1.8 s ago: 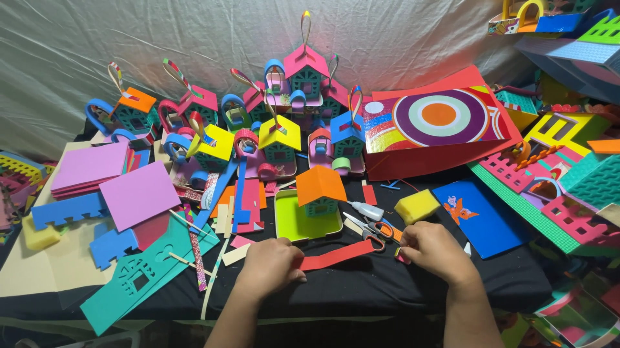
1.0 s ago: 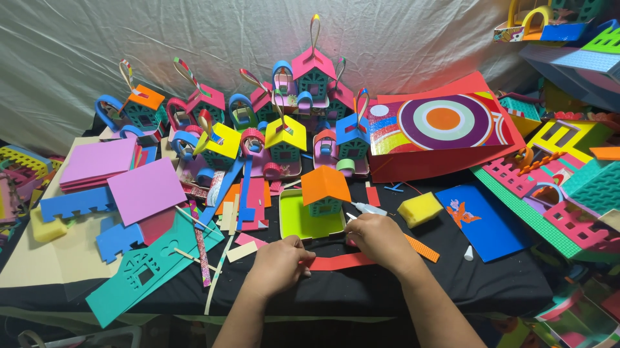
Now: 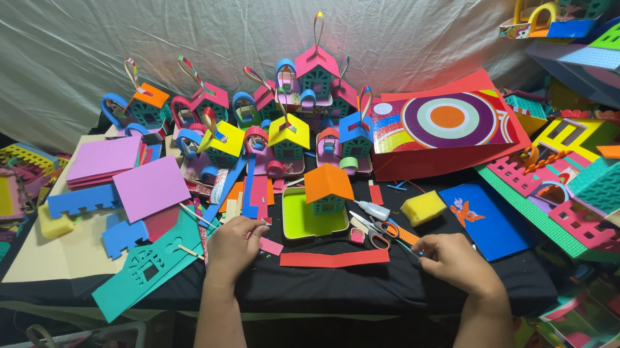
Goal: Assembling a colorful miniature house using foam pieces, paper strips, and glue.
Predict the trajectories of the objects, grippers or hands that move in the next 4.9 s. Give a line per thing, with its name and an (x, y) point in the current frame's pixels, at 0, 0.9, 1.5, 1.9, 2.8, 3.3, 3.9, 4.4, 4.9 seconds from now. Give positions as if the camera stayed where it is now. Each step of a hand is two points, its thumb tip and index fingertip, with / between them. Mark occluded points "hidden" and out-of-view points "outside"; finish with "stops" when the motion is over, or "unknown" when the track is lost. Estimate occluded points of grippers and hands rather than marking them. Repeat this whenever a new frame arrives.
tiny blue foam piece: (396, 188) (396, 188) (396, 188) (396, 188) hidden hidden hidden (396, 185) (365, 209)
yellow sponge: (423, 208) (411, 211) (413, 210) (418, 208) hidden hidden hidden (431, 213) (431, 213)
left hand: (265, 228)/(265, 225) (225, 209)/(225, 208) (234, 211)/(226, 204) (252, 216)/(238, 211) (252, 217)/(240, 210) (251, 216)/(239, 210) (250, 217)/(239, 211) (251, 217)/(240, 211) (275, 214)/(273, 209)
right hand: (422, 259)/(414, 255) (411, 198)/(409, 197) (419, 197)/(420, 194) (420, 214)/(414, 202) (402, 188)/(399, 189) (410, 178)/(401, 170) (406, 189)/(402, 188) (401, 190)/(396, 184) (367, 225)/(364, 208)

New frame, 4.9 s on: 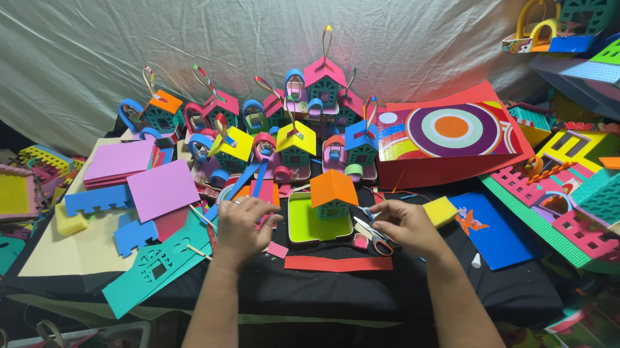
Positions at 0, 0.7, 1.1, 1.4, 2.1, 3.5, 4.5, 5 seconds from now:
tiny blue foam piece: (368, 214) (339, 243) (337, 241) (338, 243) (338, 246) (341, 241) (330, 234) (326, 238)
left hand: (281, 216)/(279, 212) (334, 247)/(336, 245) (334, 246)/(336, 244) (333, 246)/(337, 246) (333, 249)/(338, 241) (335, 243)/(339, 242) (327, 240)/(329, 237) (325, 244)/(327, 241)
right hand: (370, 229)/(367, 213) (345, 250)/(341, 237) (341, 247)/(338, 237) (336, 250)/(331, 240) (335, 248)/(334, 239) (343, 243)/(339, 235) (382, 217)/(379, 215) (380, 219)/(387, 207)

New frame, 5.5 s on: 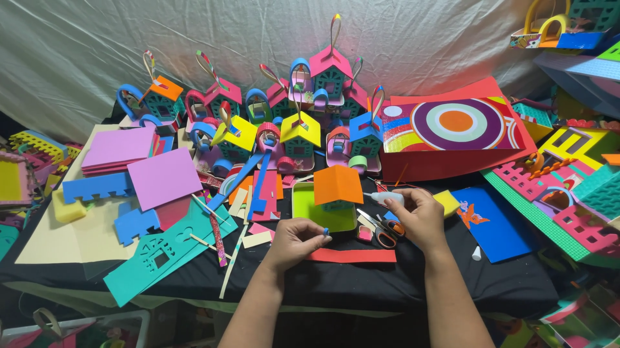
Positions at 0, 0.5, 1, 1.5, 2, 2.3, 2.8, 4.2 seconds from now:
white glue bottle: (387, 198) (395, 191) (378, 219) (364, 231) (360, 236) stops
right hand: (385, 200)/(393, 193) (401, 189)/(404, 181) (382, 211)/(377, 193) (372, 224)/(371, 206) (365, 238)/(364, 218) (363, 237)/(362, 219) stops

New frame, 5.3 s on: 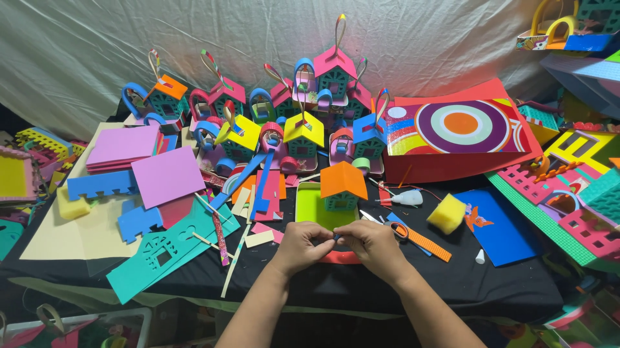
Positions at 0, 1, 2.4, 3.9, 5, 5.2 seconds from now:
left hand: (334, 241)/(337, 238) (331, 238)/(334, 234) (341, 266)/(334, 252) stops
right hand: (340, 236)/(335, 230) (347, 247)/(341, 245) (349, 249)/(344, 242) (345, 251)/(340, 246) stops

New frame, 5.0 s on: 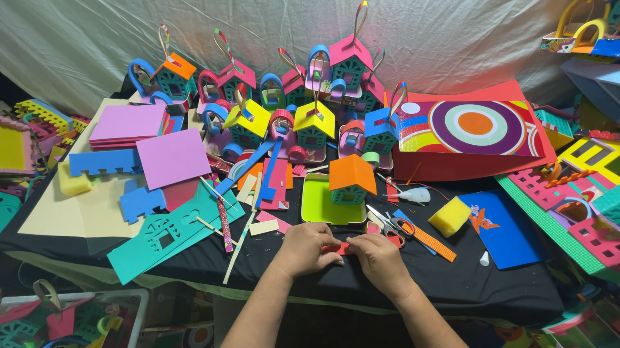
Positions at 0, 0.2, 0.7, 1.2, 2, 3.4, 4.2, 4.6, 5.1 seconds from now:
red foam strip: (342, 248) (342, 248) (341, 248) (341, 249) (342, 248) (352, 241) (353, 233) (351, 229) (349, 225)
left hand: (344, 259)/(339, 243) (344, 259)/(338, 244) (345, 260)/(338, 244) (344, 260)/(339, 243) (344, 260)/(338, 243) (347, 239)/(347, 235) (338, 242)/(339, 231) (336, 238)/(342, 221) (342, 244)/(343, 217)
right hand: (352, 245)/(348, 241) (350, 246)/(347, 242) (356, 244)/(348, 239) (356, 245)/(346, 235) (350, 249)/(343, 237) (364, 242)/(366, 238) (370, 239)/(370, 237) (362, 242)/(365, 235) (353, 240)/(356, 220)

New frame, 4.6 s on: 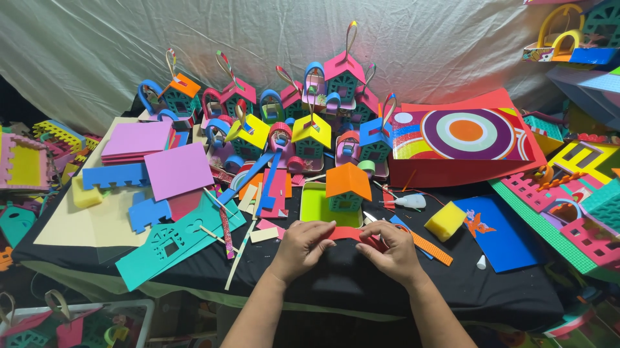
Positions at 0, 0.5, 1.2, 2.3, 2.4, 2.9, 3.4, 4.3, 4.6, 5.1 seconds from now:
red foam strip: (346, 233) (344, 229) (344, 224) (338, 226) (343, 224) (350, 229) (341, 213) (348, 235) (342, 227) (328, 209)
tiny blue foam piece: hidden hidden hidden hidden (346, 229) (348, 234) (338, 218) (345, 241) (338, 232) (325, 214)
orange-handled scissors: (372, 218) (372, 218) (372, 218) (372, 218) (372, 218) (372, 218) (391, 234) (417, 208) (419, 206) hidden
left hand: (333, 242)/(337, 226) (338, 247)/(338, 222) (339, 243)/(340, 220) (340, 245)/(334, 214) (331, 243)/(332, 221) (321, 234)/(329, 225) (313, 223)/(316, 216) (319, 234)/(324, 232) (312, 230)/(317, 229) (300, 221)/(301, 217)
right hand: (357, 246)/(360, 238) (348, 243)/(351, 224) (350, 233)/(350, 222) (349, 235)/(350, 227) (353, 233)/(355, 224) (404, 213)/(394, 208) (397, 230)/(399, 221) (395, 232)/(399, 228) (408, 237)/(406, 234) (394, 193)/(396, 193)

